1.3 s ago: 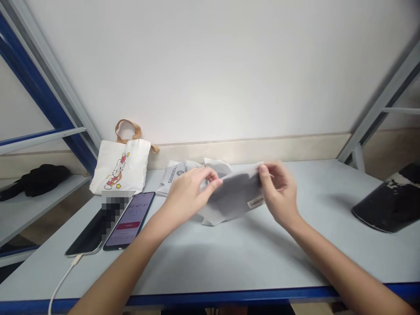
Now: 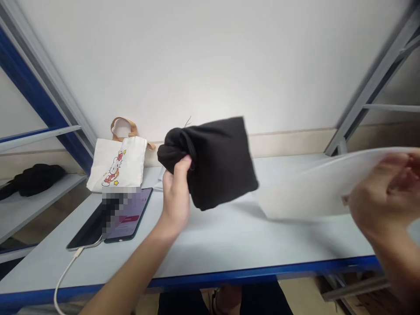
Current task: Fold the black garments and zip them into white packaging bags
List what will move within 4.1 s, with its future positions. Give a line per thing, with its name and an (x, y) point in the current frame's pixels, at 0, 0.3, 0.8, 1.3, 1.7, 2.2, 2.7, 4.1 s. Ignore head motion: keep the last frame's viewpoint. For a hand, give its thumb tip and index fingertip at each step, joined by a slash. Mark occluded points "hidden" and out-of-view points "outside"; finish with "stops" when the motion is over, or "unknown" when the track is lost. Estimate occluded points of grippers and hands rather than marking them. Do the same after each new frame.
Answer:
black garment: (213, 162) (206, 207) (216, 217) (229, 219) (225, 224) (233, 230) (236, 243) (229, 242)
translucent white zip packaging bag: (322, 186) (274, 172) (269, 180) stops
left hand: (188, 158)/(194, 154) (198, 192)/(199, 188) (209, 207)/(204, 189) (195, 210)/(188, 189) (190, 217)/(200, 208) (207, 215)/(215, 201) (214, 255)/(215, 214) (194, 207)/(197, 193)
right hand: (399, 158)/(384, 148) (286, 186)/(279, 180) (230, 243)/(220, 203) (265, 208)/(274, 213) (253, 230)/(244, 216) (283, 284)/(259, 270) (251, 207)/(248, 192) (233, 204)/(229, 193)

